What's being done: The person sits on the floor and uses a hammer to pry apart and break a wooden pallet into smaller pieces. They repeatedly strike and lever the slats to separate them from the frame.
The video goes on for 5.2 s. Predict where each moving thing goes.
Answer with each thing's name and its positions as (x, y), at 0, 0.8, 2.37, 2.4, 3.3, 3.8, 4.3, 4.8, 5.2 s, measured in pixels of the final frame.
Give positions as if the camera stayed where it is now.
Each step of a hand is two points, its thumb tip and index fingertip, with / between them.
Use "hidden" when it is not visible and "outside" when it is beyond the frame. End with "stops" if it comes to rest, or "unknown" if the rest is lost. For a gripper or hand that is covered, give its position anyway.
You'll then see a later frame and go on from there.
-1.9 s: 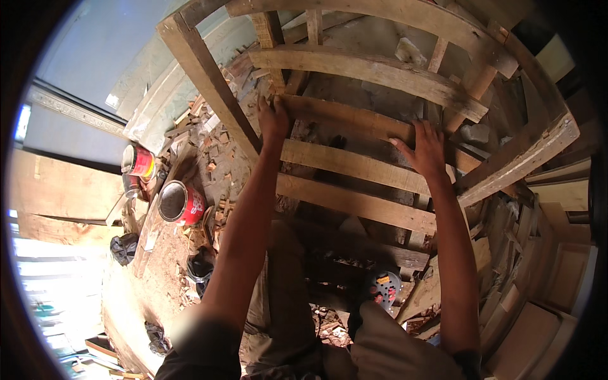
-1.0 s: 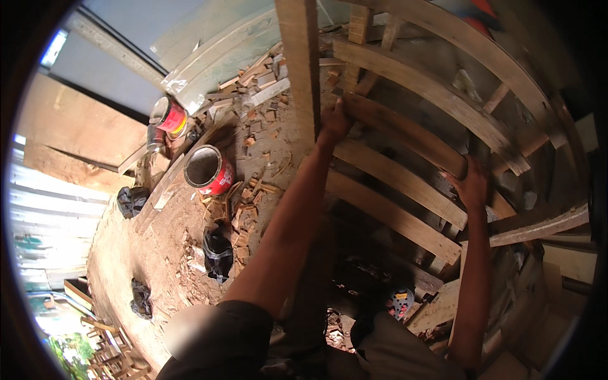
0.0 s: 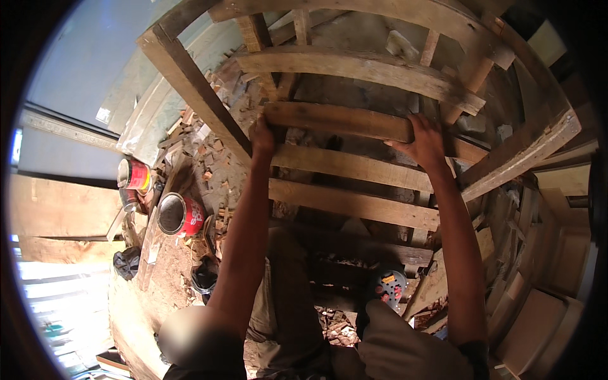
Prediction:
long wooden plank with bent nails: (366, 123) (383, 129) (395, 135) (400, 136) (391, 130) stops
left hand: (262, 114)/(267, 115) (323, 108)/(314, 105) (349, 104)/(333, 117) (349, 105)/(333, 118) (358, 101)/(343, 118) stops
right hand: (392, 145)/(409, 114) (379, 145)/(400, 113) (441, 246)/(448, 231) (445, 246)/(455, 230) (450, 153)/(454, 148) (450, 149)/(455, 145) (451, 146)/(454, 146) (453, 156)/(454, 161) (458, 142)/(459, 144)

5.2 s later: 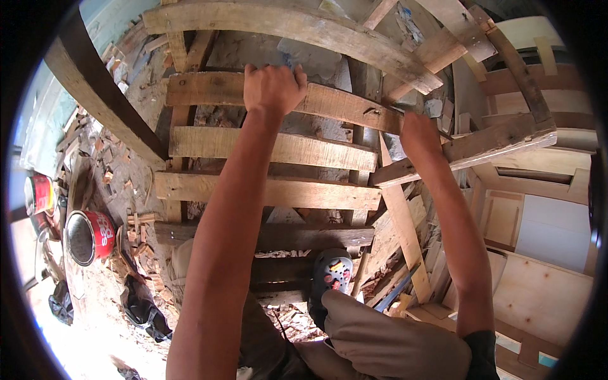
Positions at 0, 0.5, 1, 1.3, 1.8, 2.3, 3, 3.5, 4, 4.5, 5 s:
long wooden plank with bent nails: (331, 103) (332, 100) (331, 101) (331, 103) (332, 101) (332, 103) (330, 101) (339, 105) (345, 108) (342, 107) (339, 106)
left hand: (298, 70)/(281, 87) (296, 68)/(281, 85) (298, 70)/(282, 86) (298, 70)/(282, 87) (297, 68)/(281, 85) (297, 67)/(280, 85) (296, 69)/(280, 84) (298, 69)/(283, 78) (286, 69)/(266, 82) (283, 66)/(261, 81) (285, 66)/(261, 80)
right hand: (407, 123)/(407, 125) (403, 131)/(403, 133) (406, 124)/(406, 124) (405, 123)/(405, 125) (407, 133)/(407, 130) (404, 121)/(404, 122) (406, 123)/(405, 122) (400, 137)/(401, 141) (380, 214)/(378, 213) (378, 211)/(382, 209) (373, 207)/(374, 201)

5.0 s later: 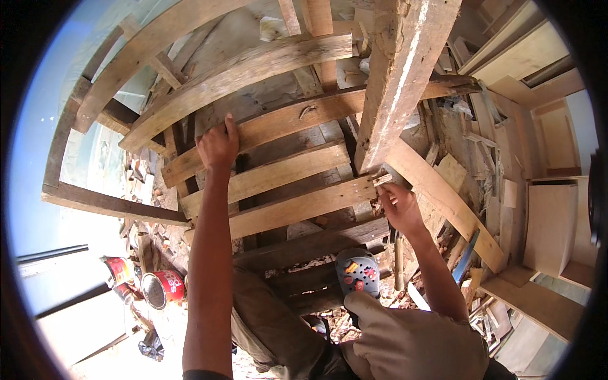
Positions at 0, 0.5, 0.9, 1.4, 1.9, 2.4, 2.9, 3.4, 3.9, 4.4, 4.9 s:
long wooden plank with bent nails: (301, 115) (303, 113) (304, 114) (306, 114) (298, 120) (265, 172) (250, 225) (246, 240) (246, 245) (288, 366) hidden
left hand: (230, 116)/(226, 134) (229, 115)/(224, 130) (232, 115)/(227, 131) (259, 150)/(236, 123) (254, 163)/(227, 137) (219, 226)/(192, 211) (214, 292)/(188, 285) (219, 305)/(191, 300) (219, 313)/(196, 308) (235, 365)/(216, 361) outside
right hand: (381, 193)/(381, 187) (320, 139)/(336, 102) (324, 144)/(345, 112) (335, 223)/(342, 200) (344, 221)/(345, 208) (332, 210)/(329, 203) (286, 175)/(289, 169) (255, 205)/(258, 195) (254, 217)/(251, 205) outside unknown

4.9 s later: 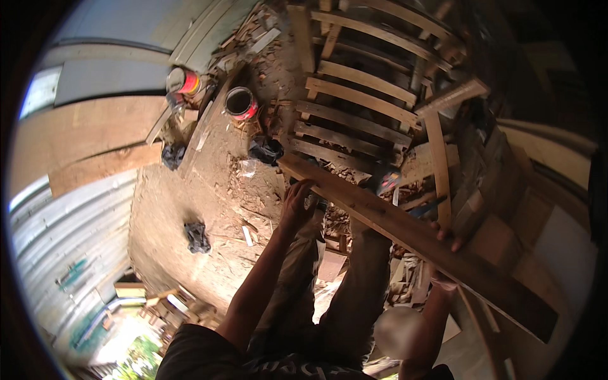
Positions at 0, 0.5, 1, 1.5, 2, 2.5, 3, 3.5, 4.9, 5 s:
long wooden plank with bent nails: (404, 231) (424, 265) (374, 166) (365, 135) (368, 122) (379, 140) (387, 215) (382, 254) (380, 240) (378, 251)
claw hammer with wooden handle: (405, 170) (405, 170) (405, 170) (405, 170) (405, 170) (407, 172) (367, 239) (361, 256) (363, 246) (362, 251)
left hand: (315, 200)/(313, 184) (346, 221)/(344, 208) (384, 198)/(373, 151) (354, 122)/(353, 92) (382, 68)/(384, 54) (399, 97)/(400, 74) (405, 220)/(412, 195) (401, 270)/(406, 249) (404, 256)/(416, 234) (404, 269)/(412, 247)
right hand: (428, 283)/(451, 247) (398, 244)/(413, 235) (355, 219)/(380, 206) (376, 234)/(380, 232) (390, 172)/(403, 169) (404, 171)/(402, 177) (374, 233)/(373, 238) (370, 246)/(369, 253) stops

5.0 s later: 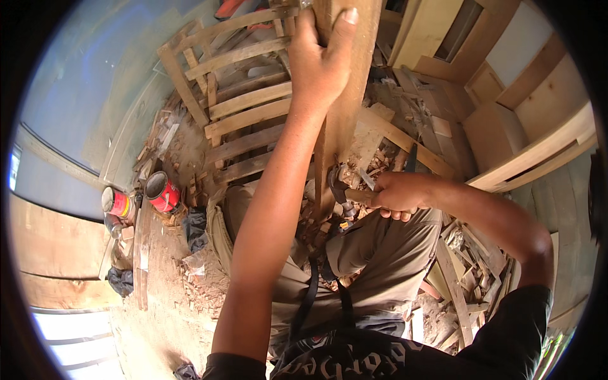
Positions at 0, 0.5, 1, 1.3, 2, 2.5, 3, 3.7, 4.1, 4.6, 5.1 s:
long wooden plank with bent nails: (344, 104) (390, 127) (337, 94) (329, 98) (350, 117) (356, 116) (331, 103) (385, 52) (467, 105) (415, 90) (375, 106)
claw hammer with wooden handle: (358, 196) (380, 212) (353, 199) (346, 200) (358, 212) (368, 200) (353, 196) (350, 214) (363, 240) (370, 204) (369, 197)
left hand: (357, 14)/(339, 16) (426, 49)/(399, 37) (333, 2)/(325, 2) (320, 2)/(315, 4) (377, 28)/(348, 21) (384, 30)/(355, 24) (341, 9)/(325, 2) (409, 46)/(393, 42) (481, 120)/(461, 91) (451, 54)/(434, 50) (409, 43)/(393, 41)
right hand: (366, 205)/(379, 214) (377, 207)/(404, 223) (354, 210)/(364, 220) (348, 214)/(352, 225) (358, 224)/(368, 225) (368, 203)/(383, 213) (354, 214)/(370, 212) (342, 247)/(354, 254) (352, 258)/(360, 268) (361, 228)/(372, 234) (369, 215)/(382, 229)

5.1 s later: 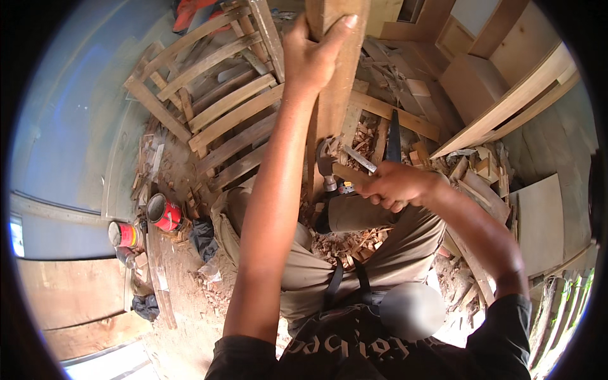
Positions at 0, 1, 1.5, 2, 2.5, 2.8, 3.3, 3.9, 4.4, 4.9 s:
long wooden plank with bent nails: (335, 90) (310, 96) (324, 87) (310, 86) (292, 92) (290, 100) (296, 97) (296, 139) (299, 161) (305, 167)
claw hammer with wooden handle: (349, 175) (341, 172) (355, 143) (339, 131) (325, 126) (326, 127) (329, 142) (317, 155) (307, 158) (318, 176)
left hand: (352, 24)/(340, 23) (305, 18)/(301, 14) (323, 13)/(315, 4) (305, 10)/(290, 0) (286, 15)/(276, 5) (280, 16)/(272, 10) (272, 66)/(268, 61) (244, 76)/(266, 74) (271, 107)/(284, 110) (289, 145)/(297, 153)
right hand: (355, 190)/(371, 200) (337, 163)/(344, 155) (361, 138)/(353, 135) (330, 103)/(330, 123) (304, 84)/(304, 99) (298, 73)/(305, 99) (312, 93)/(315, 115) (292, 87)/(292, 110) (290, 112)/(288, 121) (306, 151)/(309, 163)

